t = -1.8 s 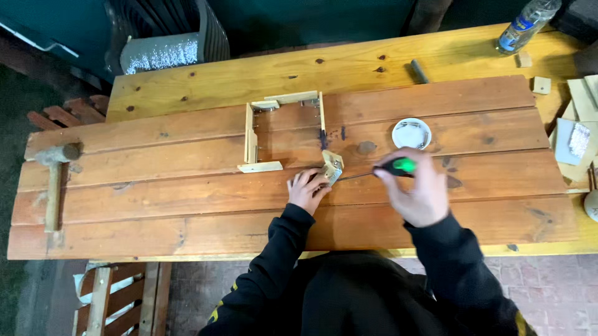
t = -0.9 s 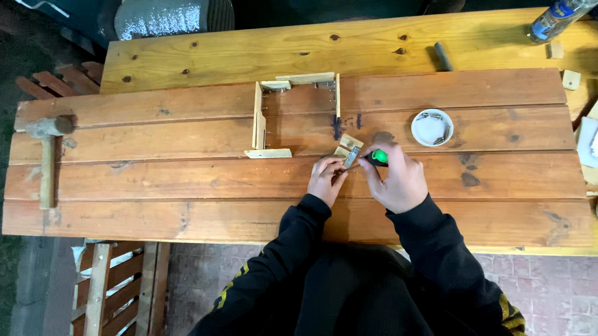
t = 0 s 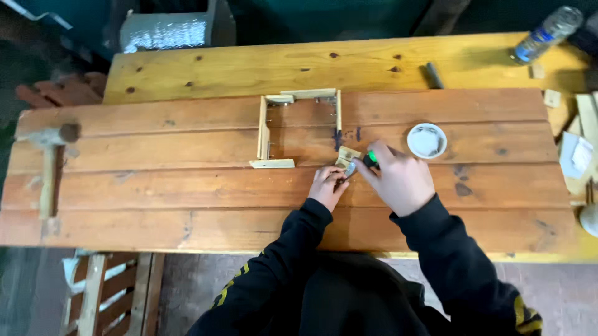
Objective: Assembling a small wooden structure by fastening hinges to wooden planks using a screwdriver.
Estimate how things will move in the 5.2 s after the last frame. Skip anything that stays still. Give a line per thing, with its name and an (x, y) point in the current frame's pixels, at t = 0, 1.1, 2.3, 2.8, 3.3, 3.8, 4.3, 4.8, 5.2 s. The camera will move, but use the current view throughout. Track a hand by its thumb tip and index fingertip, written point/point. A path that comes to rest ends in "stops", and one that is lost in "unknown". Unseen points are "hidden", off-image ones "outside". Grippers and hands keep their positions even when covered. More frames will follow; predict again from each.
screwdriver with black and green handle: (367, 161) hidden hidden hidden hidden hidden hidden hidden (430, 189)
wooden plank with drilled holes: (341, 165) hidden hidden hidden hidden hidden hidden (340, 191) (341, 187)
right hand: (360, 161)/(374, 154) (348, 169)/(359, 169) (364, 172)/(354, 162) (347, 176)/(346, 166) (353, 178)/(347, 164) (357, 175)/(350, 161) (352, 171)/(350, 159) (361, 172)/(360, 171) (437, 197)/(462, 214)

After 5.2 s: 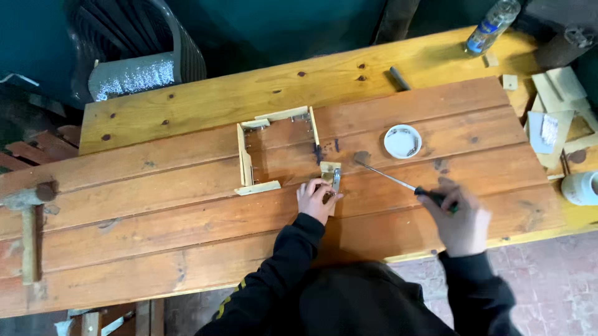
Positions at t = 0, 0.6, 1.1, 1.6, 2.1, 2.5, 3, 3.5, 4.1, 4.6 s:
screwdriver with black and green handle: (414, 189) (378, 191) (379, 195) (378, 193) (411, 169) (367, 165) (368, 165) (371, 165) (362, 165) hidden
wooden plank with drilled holes: (330, 201) (332, 190) (330, 182) (334, 198) (333, 199) hidden hidden hidden hidden hidden
left hand: (341, 195)/(333, 195) (349, 219)/(339, 196) (348, 197)/(346, 183) (338, 186)/(339, 183) (336, 190)/(331, 193) (334, 189)/(329, 184) stops
right hand: (422, 197)/(448, 210) (374, 202)/(380, 197) (383, 177)/(384, 175) (377, 214)/(391, 189) (396, 174)/(407, 157) (353, 169)/(361, 159) (353, 167)/(363, 157) (357, 167)/(371, 156) (352, 158)/(376, 165) (337, 180)/(339, 172)

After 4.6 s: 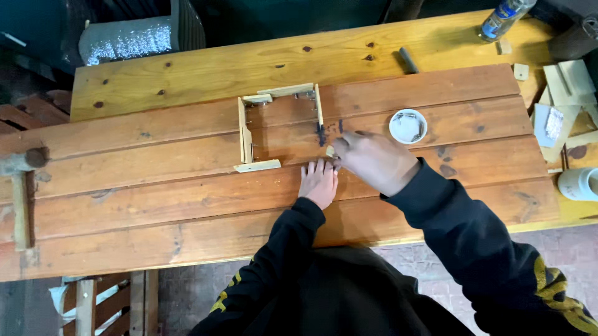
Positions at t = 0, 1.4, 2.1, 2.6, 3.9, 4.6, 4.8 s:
right hand: (341, 162)/(344, 154) (341, 158)/(342, 145) (347, 163)/(340, 147) (341, 155)/(344, 144) (348, 148)/(348, 143) (354, 153)/(347, 146) (351, 155)/(350, 147)

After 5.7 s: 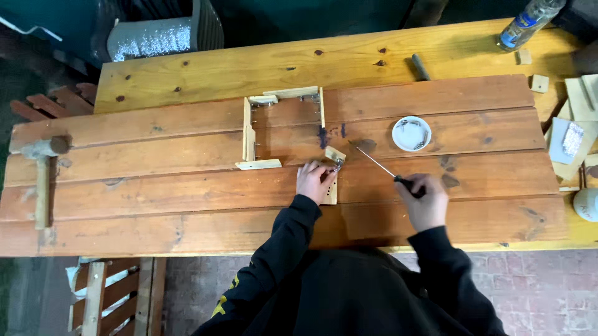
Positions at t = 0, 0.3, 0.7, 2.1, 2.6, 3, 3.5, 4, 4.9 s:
screwdriver with black and green handle: (394, 177) (367, 167) (353, 184) (353, 184) (353, 184) (353, 184) (353, 184) (375, 171) (348, 156)
wooden plank with drilled holes: (331, 191) (331, 190) (334, 192) (313, 182) (505, 99) (513, 101) (509, 107) stops
small wooden block with metal bracket: (335, 156) (337, 156) (336, 157) (292, 200) (322, 180) (330, 176) (329, 178) (328, 178) (333, 186)
left hand: (336, 174)/(333, 171) (337, 175)/(332, 171) (337, 177)/(334, 173) (304, 200)/(293, 191) (332, 179)/(316, 165) (335, 176)/(327, 165) (335, 180)/(327, 169) (332, 178)/(318, 172) (327, 176)/(324, 156)
right hand: (396, 183)/(414, 193) (370, 181)/(377, 179) (336, 176)/(339, 176) (317, 201)/(321, 178) (502, 113)/(511, 110) (503, 114)/(519, 110) (412, 167)/(428, 155) (378, 183)/(385, 175) (338, 159)/(347, 146)

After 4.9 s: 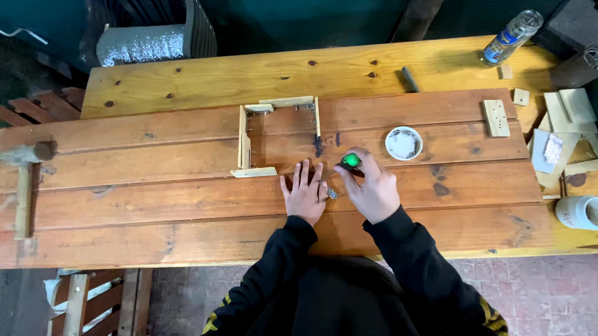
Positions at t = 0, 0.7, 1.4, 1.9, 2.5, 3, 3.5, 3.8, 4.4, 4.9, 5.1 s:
screwdriver with black and green handle: (348, 163) (344, 162) (322, 148) (322, 153) hidden hidden hidden hidden hidden hidden hidden
left hand: (323, 183)/(320, 164) (324, 183)/(317, 162) (325, 185)/(319, 173) (323, 186)/(320, 173) (324, 189)/(317, 180) (326, 187)/(317, 182) (326, 188)/(318, 182) (324, 187)/(318, 181) (326, 188)/(317, 181) (326, 187)/(318, 183) (325, 188)/(317, 186)
right hand: (338, 166)/(347, 154) (335, 165)/(342, 153) (319, 167)/(314, 151) (325, 181)/(309, 157) (323, 175)/(311, 156) (327, 176)/(313, 157) (327, 173)/(313, 158) (324, 178)/(308, 158) (325, 173)/(313, 160) (318, 171)/(306, 158) (316, 172)/(307, 158)

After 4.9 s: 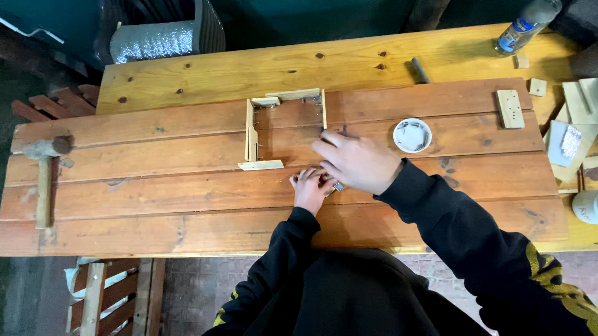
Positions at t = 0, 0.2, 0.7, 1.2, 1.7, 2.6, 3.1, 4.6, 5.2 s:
left hand: (335, 180)/(327, 175) (334, 181)/(326, 178) (333, 178)/(324, 178) (334, 180)/(325, 180) (335, 181)/(328, 173) (332, 177)/(328, 176) (333, 182)/(324, 175) (339, 201)/(332, 186) (346, 191)/(332, 179)
right hand: (326, 161)/(314, 148) (324, 162)/(315, 148) (322, 166)/(313, 144) (329, 167)/(318, 149) (336, 166)/(320, 148) (384, 186)/(390, 182) (322, 192)/(329, 178) (403, 141)/(401, 138) (372, 204)/(382, 180)

